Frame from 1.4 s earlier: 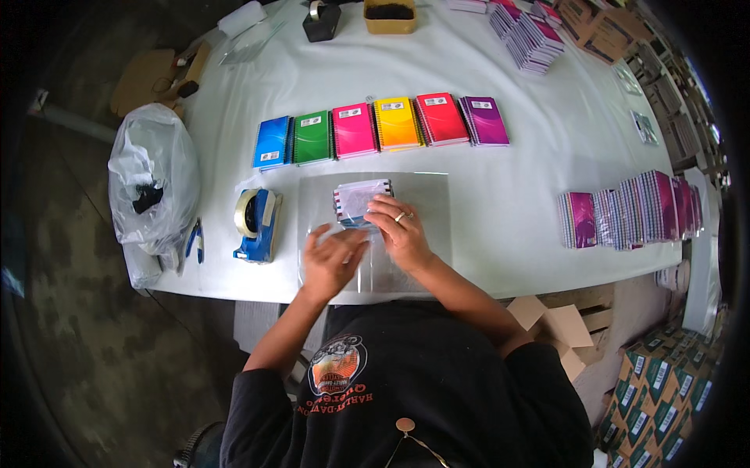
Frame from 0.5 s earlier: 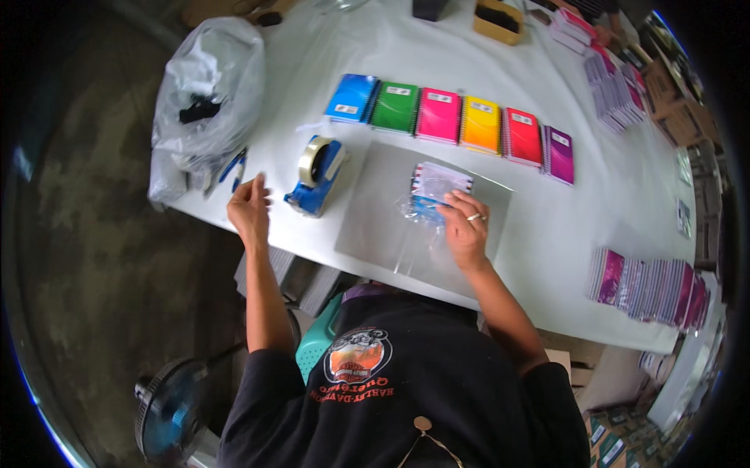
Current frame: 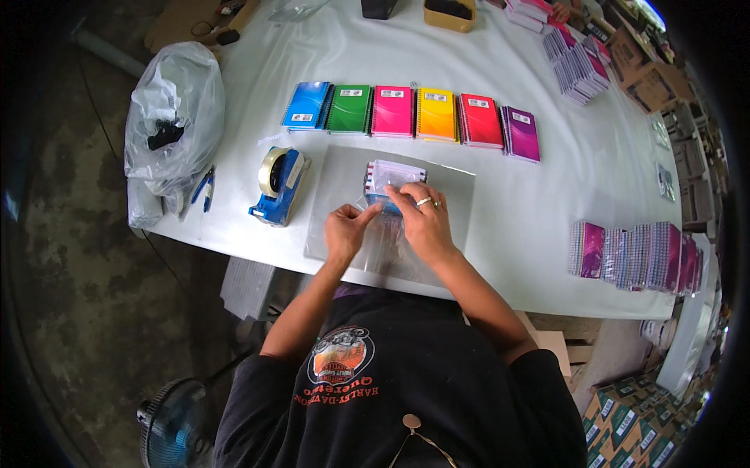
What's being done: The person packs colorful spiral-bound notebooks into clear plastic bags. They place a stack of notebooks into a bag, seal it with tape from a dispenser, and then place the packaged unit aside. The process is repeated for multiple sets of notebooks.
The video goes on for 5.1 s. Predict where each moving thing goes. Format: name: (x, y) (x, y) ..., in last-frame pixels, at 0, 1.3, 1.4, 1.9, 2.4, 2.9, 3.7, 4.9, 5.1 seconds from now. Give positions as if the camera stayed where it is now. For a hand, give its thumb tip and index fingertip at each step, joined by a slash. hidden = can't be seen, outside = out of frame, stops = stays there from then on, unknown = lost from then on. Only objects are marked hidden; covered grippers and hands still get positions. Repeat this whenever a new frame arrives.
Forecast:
plastic-wrapped notebook pack: (393, 187) (391, 189) (386, 187) (409, 187) (415, 178) stops
left hand: (374, 213)/(363, 220) (389, 214)/(380, 234) (396, 234)/(387, 246) (403, 200)/(393, 162) (392, 147)/(404, 141) (411, 197)/(382, 147) (398, 171)/(385, 158) (410, 151)/(398, 121) (410, 170)/(413, 163)
right hand: (406, 209)/(390, 189) (408, 212)/(402, 184) (388, 196)/(391, 156) (411, 206)/(423, 165) (435, 153)/(425, 156) (407, 188)/(428, 155) (413, 179)/(433, 149) (405, 202)/(406, 175) (404, 200)/(403, 180)

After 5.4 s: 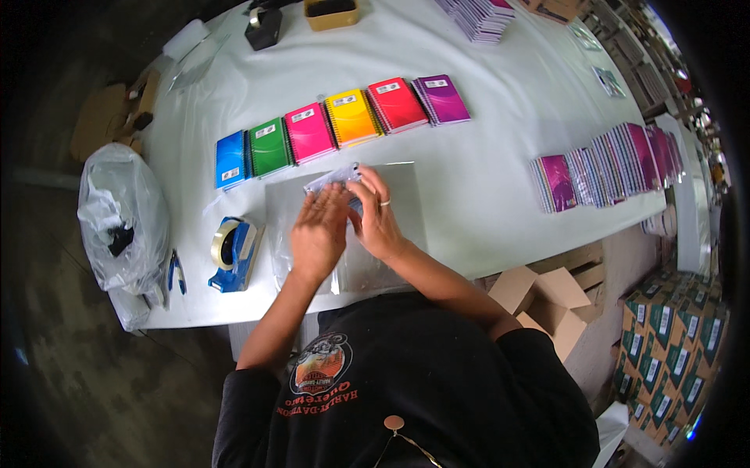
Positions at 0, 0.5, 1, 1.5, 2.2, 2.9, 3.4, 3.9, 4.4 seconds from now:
plastic-wrapped notebook pack: (336, 191) (342, 193) (343, 197) (339, 204) (341, 198) (340, 196) (333, 198) (464, 160) (562, 170)
blue tape dispenser: (234, 254) (241, 254) (246, 259) (246, 259) (251, 258) (246, 261) (246, 261) (198, 272) (205, 270)
left hand: (341, 211)/(346, 193) (219, 280)/(233, 273) (265, 315)/(268, 317) (338, 214)/(345, 237) (244, 280)/(255, 286) (350, 202)/(357, 220) (314, 231)/(309, 234) (216, 226)/(206, 224) (327, 248)/(307, 221)
right hand: (350, 204)/(347, 185) (350, 203)/(345, 202) (347, 203)/(345, 204) (351, 218)/(338, 205) (361, 204)/(334, 185) (365, 207)/(347, 167) (345, 218)/(330, 177) (489, 182)/(495, 145) (545, 183)/(566, 177)

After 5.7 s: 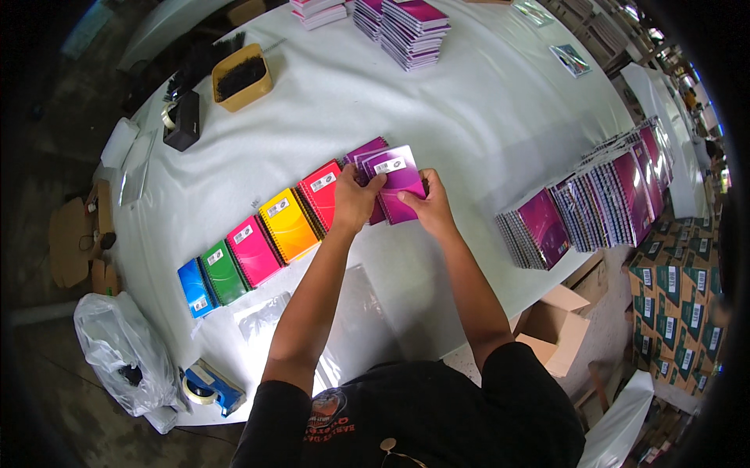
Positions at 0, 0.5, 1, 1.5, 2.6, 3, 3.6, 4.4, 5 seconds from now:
stack of assorted spiral notebooks: (395, 184) (383, 259) (379, 239) (403, 246) (409, 228) (372, 261) (348, 273) (339, 275) (343, 294)
yellow spiral notebook: (288, 225) (288, 225) (288, 225) (283, 222) (394, 226) (367, 241) (348, 231) hidden hidden
red spiral notebook: (325, 193) (325, 193) (325, 193) (325, 193) (327, 225) (375, 293) (371, 284) hidden hidden
pink spiral notebook: (254, 250) (254, 250) (254, 250) (254, 250) (254, 250) (254, 250) (338, 270) (341, 273) (351, 258)
green spiral notebook: (224, 271) (224, 271) (224, 271) (224, 271) (224, 271) (224, 271) (224, 271) (221, 272) (346, 297)
left hand: (383, 175)/(369, 169) (379, 254)/(369, 245) (369, 234)/(362, 218) (301, 247)/(291, 223) (336, 231)/(320, 223) (291, 246)/(270, 219) (345, 313)/(347, 295) (241, 301)/(223, 280) (216, 288)/(192, 281)
right hand: (397, 193)/(411, 176) (404, 245)/(402, 234) (402, 265)/(402, 252) (408, 248)/(402, 238) (420, 228)/(414, 213) (399, 252)/(375, 242) (362, 259)/(350, 244) (341, 269)/(333, 259) (349, 285)/(333, 288)

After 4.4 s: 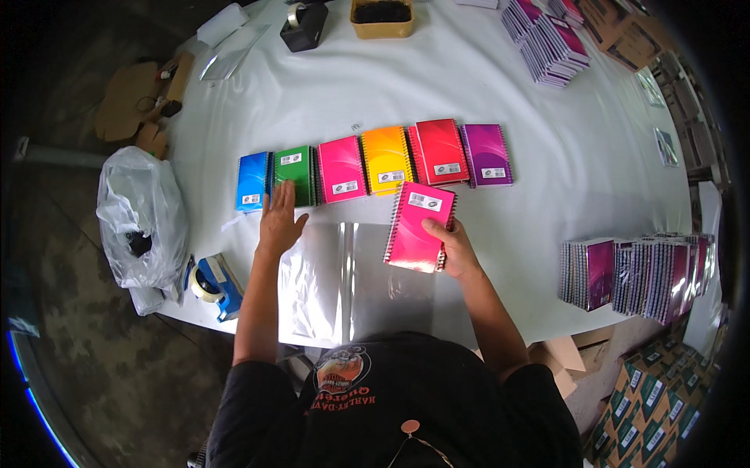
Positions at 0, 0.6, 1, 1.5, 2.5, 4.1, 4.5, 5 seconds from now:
stack of assorted spiral notebooks: (420, 227) (412, 246) (416, 236) (413, 239) (479, 238) (504, 247) (518, 264) (476, 235)
pink spiral notebook: (421, 226) (434, 217) (448, 209) hidden hidden hidden hidden hidden
green spiral notebook: (294, 174) (412, 251) (417, 239) hidden hidden hidden hidden hidden
blue spiral notebook: (253, 181) (256, 177) (352, 213) (406, 225) (492, 247) hidden hidden hidden
left hand: (299, 210)/(293, 182) (280, 187)/(258, 170) (336, 227)/(342, 205) (386, 254)/(390, 206) (454, 260)/(471, 245) (497, 167)/(503, 152) (512, 210)/(514, 196) (456, 246)/(476, 192)
right hand: (426, 221)/(419, 210) (423, 240)/(402, 237) (436, 229)/(414, 223) (420, 257)/(431, 219) (505, 235)/(482, 225) (510, 252)/(517, 244) (513, 270)/(527, 261) (466, 264)/(494, 226)

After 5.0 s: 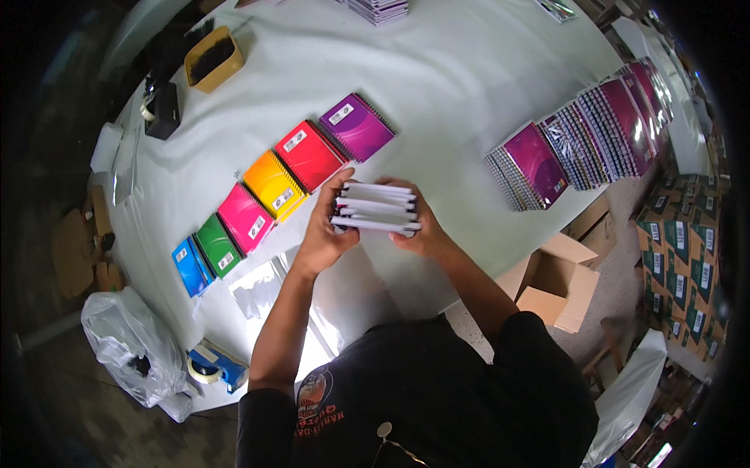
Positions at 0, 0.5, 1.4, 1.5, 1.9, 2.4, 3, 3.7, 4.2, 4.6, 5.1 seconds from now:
stack of assorted spiral notebooks: (376, 207) (381, 202) (337, 283) (332, 285) (316, 329) (321, 327) (301, 310) (307, 303) stops
blue spiral notebook: (192, 266) (192, 266) (190, 274) (180, 279) (307, 344) (306, 333) (306, 323) (306, 304) stops
left hand: (362, 230)/(349, 170) (376, 227)/(365, 190) (212, 289)/(198, 280) (199, 291)/(192, 287) (275, 330)/(262, 303) (338, 344)/(299, 307) (321, 339)/(298, 314) (297, 317)/(277, 308) (290, 315)/(270, 298) (288, 314)/(270, 307) (272, 312)/(264, 306)
right hand: (386, 238)/(393, 187) (375, 230)/(392, 180) (340, 286)/(330, 265) (334, 283)/(325, 268) (330, 332)/(312, 291) (334, 348)/(322, 299) (317, 332)/(317, 303) (316, 302)/(340, 277) (336, 288)/(341, 260) (372, 274)/(374, 256) (368, 271)/(367, 254)

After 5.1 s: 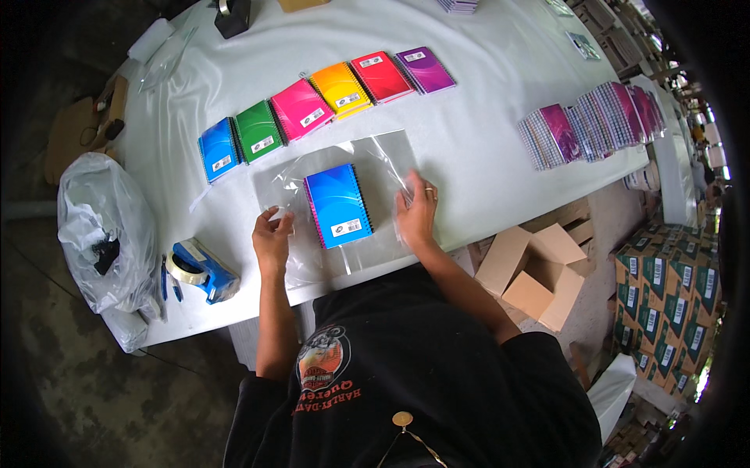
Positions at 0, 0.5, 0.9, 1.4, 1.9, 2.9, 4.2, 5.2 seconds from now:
stack of assorted spiral notebooks: (339, 206) (339, 206) (339, 207) (342, 207) (344, 207) (344, 201) (333, 183) (320, 184)
clear plastic wrapping sheet: (342, 208) (342, 208) (340, 210) (340, 211) (340, 210) (337, 213) (338, 200) (328, 195)
left hand: (290, 215)/(279, 211) (312, 228)/(307, 231) (347, 227)/(344, 193) (307, 133)/(298, 122) (343, 216)/(327, 177) (203, 288)/(212, 284) (321, 195)/(297, 175) (331, 204)/(334, 191)
right hand: (402, 194)/(407, 175) (378, 197)/(382, 195) (342, 212)/(351, 214) (342, 214)/(358, 214) (337, 215)/(347, 213) (347, 216)/(320, 178) (336, 175)/(336, 150) (343, 193)/(335, 176)

